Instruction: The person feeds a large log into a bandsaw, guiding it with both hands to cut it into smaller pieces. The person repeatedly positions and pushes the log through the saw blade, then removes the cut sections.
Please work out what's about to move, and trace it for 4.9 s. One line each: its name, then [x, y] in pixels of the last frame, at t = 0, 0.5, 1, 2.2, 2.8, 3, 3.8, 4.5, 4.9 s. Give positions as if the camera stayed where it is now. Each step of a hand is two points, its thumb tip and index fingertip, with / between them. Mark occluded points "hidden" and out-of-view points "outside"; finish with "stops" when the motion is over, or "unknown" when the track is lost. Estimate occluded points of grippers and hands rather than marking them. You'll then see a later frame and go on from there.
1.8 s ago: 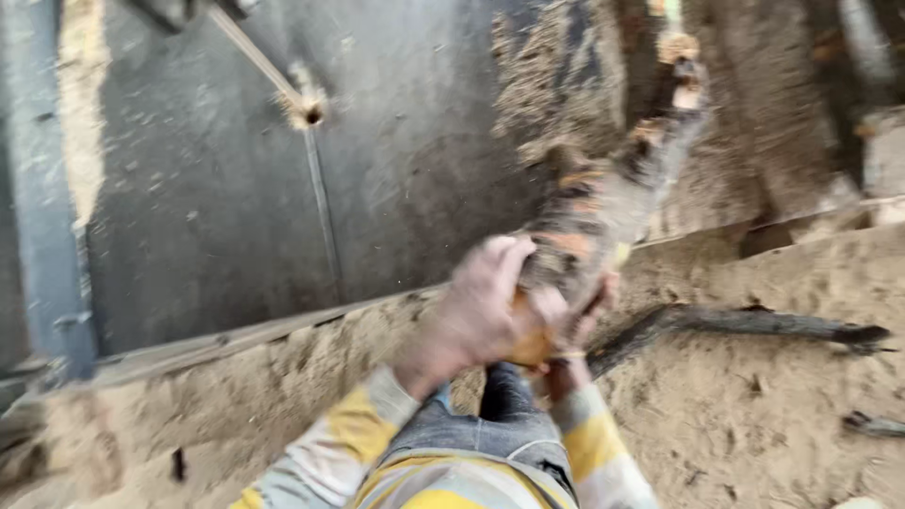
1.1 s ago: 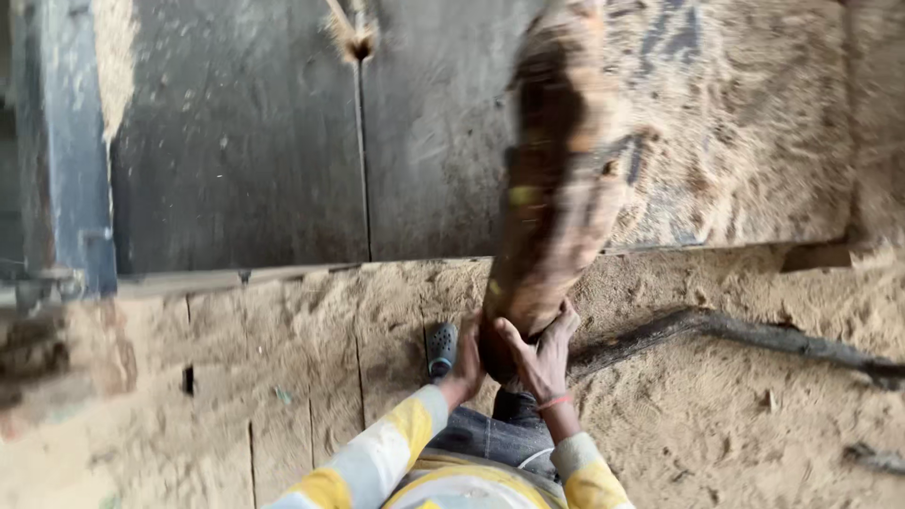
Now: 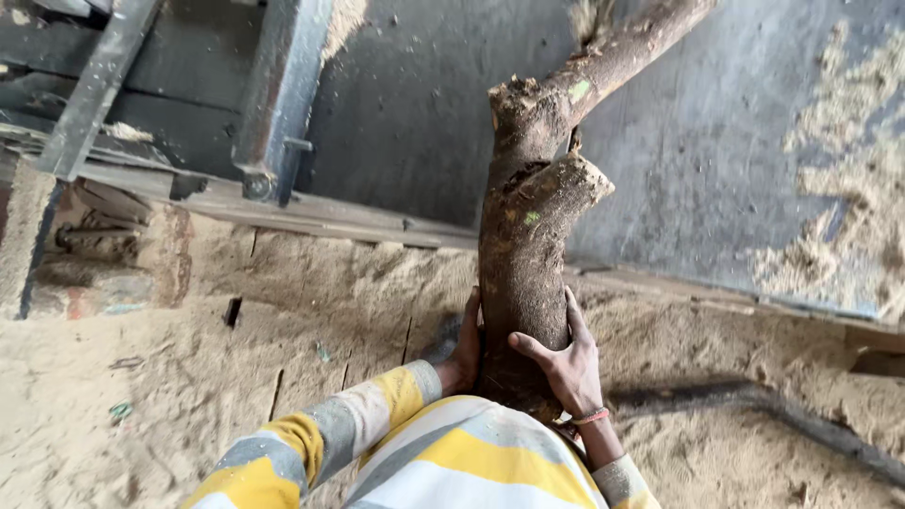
thick knobby log: [530, 226] [547, 172] [561, 90] [572, 222] [600, 134] [603, 108] [621, 82] [618, 63] [624, 35]
left hand: [478, 294]/[531, 318] [520, 254]/[500, 248] [543, 171]/[519, 169] [526, 319]/[532, 309] [557, 238]/[548, 247] [565, 202]/[533, 205] [541, 186]/[554, 171] [539, 146]/[562, 144] [546, 125]/[561, 112]
right hand: [514, 336]/[568, 281] [527, 283]/[583, 240] [548, 187]/[589, 151] [530, 333]/[612, 296] [574, 227]/[638, 198] [608, 183]/[644, 161] [689, 160]/[680, 163] [692, 121]/[675, 126] [680, 86]/[668, 94]

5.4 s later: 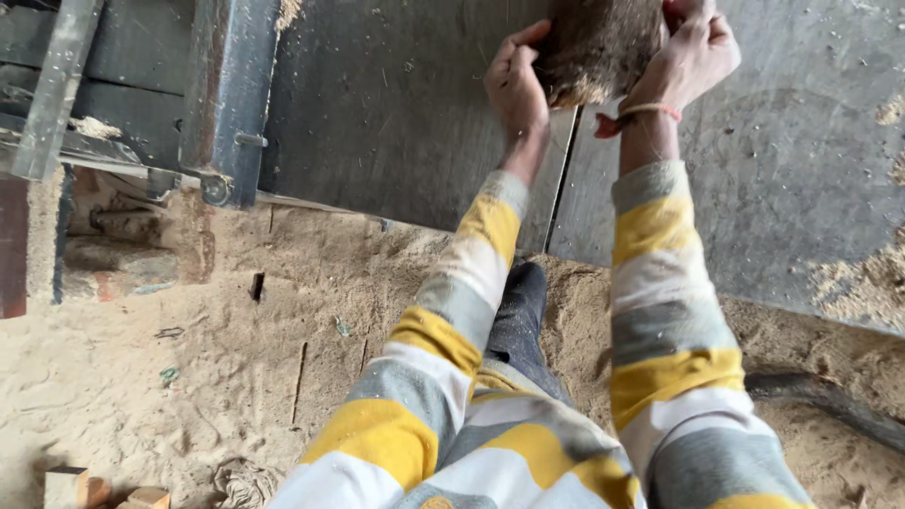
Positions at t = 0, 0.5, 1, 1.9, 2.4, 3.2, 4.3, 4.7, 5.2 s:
curved grey branch: hidden hidden hidden hidden outside outside [484, 251] [493, 191] [582, 144]
left hand: [526, 53]/[541, 29] [493, 65]/[500, 59] [683, 224]/[685, 228] [839, 262]/[809, 257] [856, 283]/[828, 261] [839, 267]/[837, 253] [446, 441]/[451, 412] [483, 354]/[492, 327] [613, 331]/[591, 260]
right hand: outside/[678, 11] [738, 4]/[689, 11] [794, 229]/[771, 235] outside outside [844, 188]/outside [422, 398]/[482, 337] [455, 306]/[501, 244] [604, 287]/[648, 222]

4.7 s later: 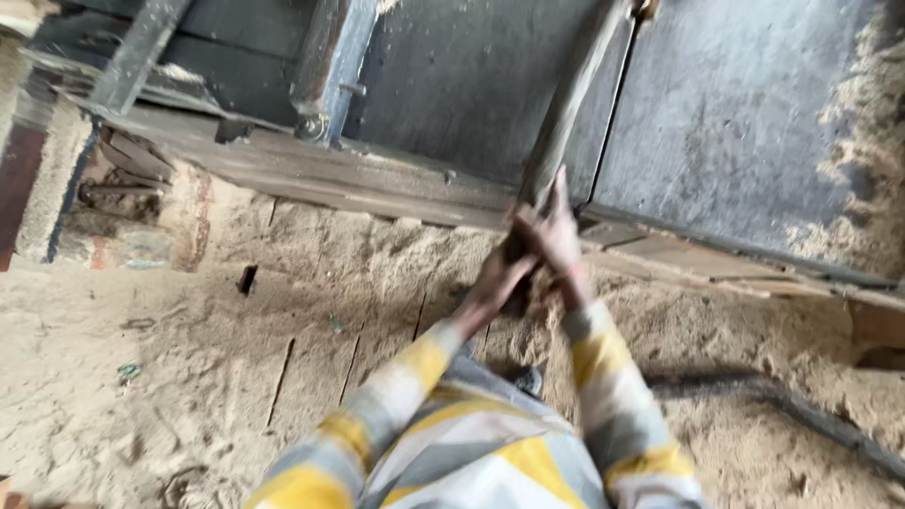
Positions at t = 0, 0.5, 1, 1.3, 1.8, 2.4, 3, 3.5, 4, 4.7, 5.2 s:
curved grey branch: [568, 99] [630, 89] [679, 61] [716, 48] [781, 66] hidden hidden hidden hidden hidden hidden
thin branch with orange knot: outside outside outside outside outside [904, 135] [650, 160] [543, 157] [529, 117] [663, 99] [702, 70]
left hand: [534, 257]/[536, 245] [644, 256]/[624, 197] [759, 217]/[706, 158] [789, 181]/[726, 132] [741, 183]/[716, 185] [856, 181]/[829, 168] [568, 347]/[563, 361] [448, 307]/[455, 339] [461, 214]/[474, 242] [661, 247]/[688, 247] [689, 162]/[702, 168]
right hand: [514, 208]/[559, 159] [634, 222]/[678, 159] [725, 206]/[744, 137] [734, 168]/[766, 107] [737, 162]/[792, 117] outside [574, 275]/[577, 292] [469, 246]/[482, 248] [479, 161]/[504, 179] [674, 222]/[697, 180] [718, 121]/[723, 100]

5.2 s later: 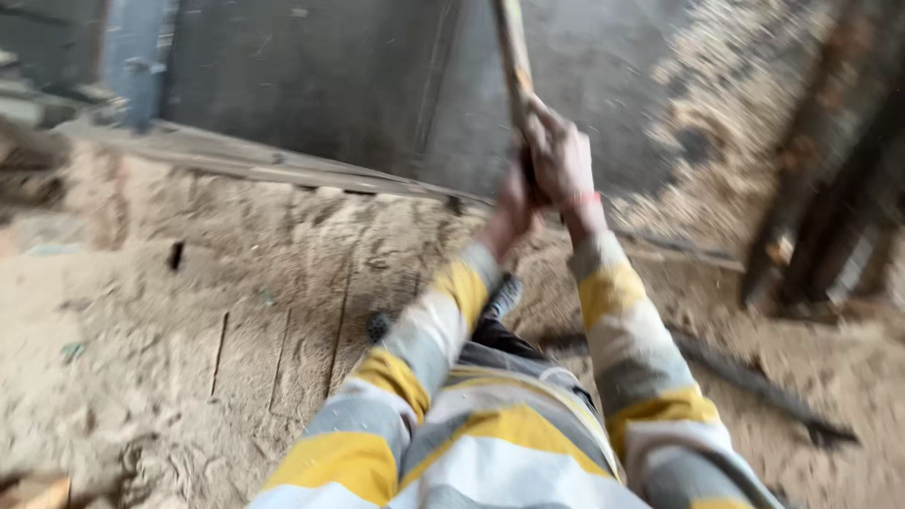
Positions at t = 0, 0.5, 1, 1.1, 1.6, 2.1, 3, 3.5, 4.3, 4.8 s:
thin branch with orange knot: [515, 64] [535, 11] hidden hidden hidden hidden hidden hidden hidden hidden
slender brown knotty branch: [806, 148] [819, 108] [566, 131] [494, 156] [316, 227] [290, 202] [438, 126] [509, 42] hidden hidden
thick dark branch: [855, 198] [855, 198] [855, 198] [855, 198] [855, 198] [855, 198] [855, 198] [855, 198] [822, 140] [680, 120]
left hand: [522, 159]/[545, 160] [583, 171]/[568, 168] [493, 265]/[498, 264] [427, 285]/[428, 299] [289, 380]/[299, 360] [294, 344]/[304, 347] [506, 278]/[494, 256] [526, 170]/[511, 139] [572, 89]/[528, 22] [546, 260]/[534, 181]
right hand: [530, 120]/[538, 95] [743, 205]/[813, 180] [516, 187]/[515, 195] [440, 224]/[449, 226] [298, 320]/[314, 310] [290, 290]/[306, 282] [463, 231]/[484, 181] [497, 118]/[515, 76] [721, 249]/[793, 242] [581, 217]/[589, 223]

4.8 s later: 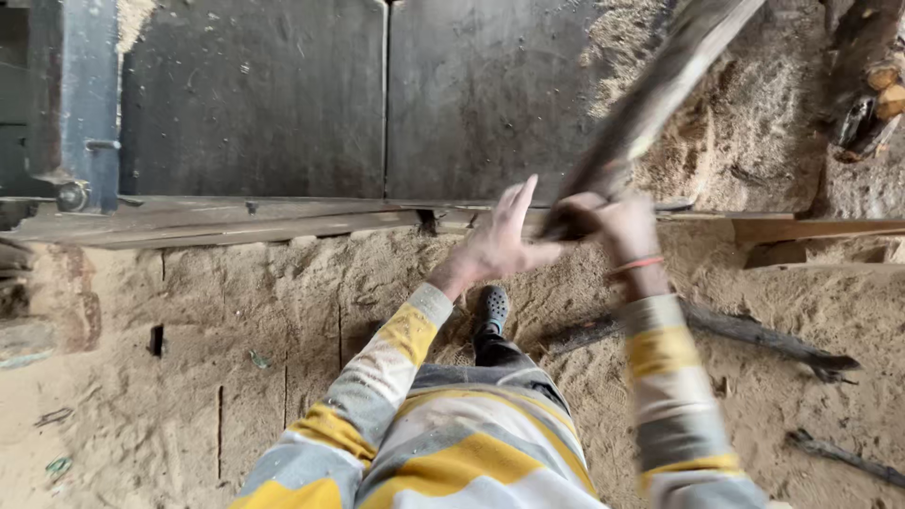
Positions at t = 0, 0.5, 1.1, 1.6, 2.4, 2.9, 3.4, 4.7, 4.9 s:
thick dark branch: [662, 92] [489, 170] [374, 93] [361, 61] [354, 18] outside outside outside hidden
forked branch with orange patches: [865, 78] hidden hidden hidden hidden hidden [860, 132] [569, 74] [544, 135]
left hand: [552, 254]/[526, 179] [428, 356]/[401, 321] [353, 260]/[330, 248] [343, 213]/[301, 198] [327, 115]/[271, 95] [285, 93]/[236, 83] [677, 181]/[665, 173] [531, 147]/[485, 143] [492, 232]/[465, 207]
right hand: [577, 207]/[585, 213] [399, 337]/[458, 300] [314, 239]/[385, 186] [305, 185]/[364, 122] [364, 111]/[392, 86] [398, 166]/[402, 139] [828, 174]/[831, 169] [510, 172]/[514, 174] [488, 244]/[489, 254]

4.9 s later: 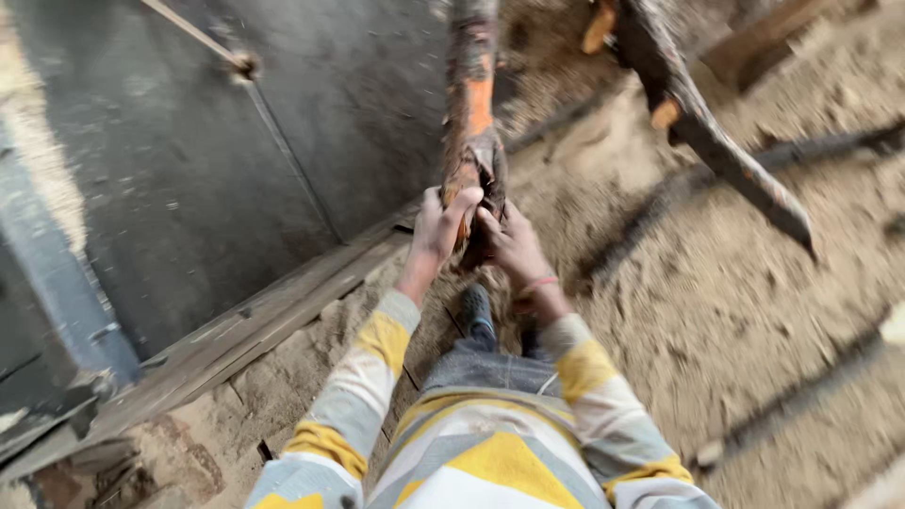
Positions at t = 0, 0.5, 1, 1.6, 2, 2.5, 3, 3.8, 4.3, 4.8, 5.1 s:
forked branch with orange patches: [474, 85] [496, 115] [515, 79] [420, 109] [277, 231] [161, 267] [142, 237] [92, 210] [204, 237] [200, 236] [189, 201]
left hand: [474, 193]/[446, 188] [511, 280]/[491, 251] [553, 281]/[533, 245] [426, 293]/[431, 273] [246, 452]/[285, 417] [88, 452]/[102, 412] [62, 431]/[81, 403] outside/[40, 325] [280, 394]/[270, 365] [316, 343]/[307, 326] [298, 299]/[283, 289]
right hand: [482, 206]/[490, 214] [736, 257]/[775, 193] [851, 202]/[867, 175] [767, 252]/[793, 225] [571, 404]/[576, 384] [431, 437]/[451, 420] [415, 426]/[433, 415] [396, 368]/[405, 356] [520, 244]/[541, 211] [499, 105]/[519, 66] [485, 50]/[508, 2]

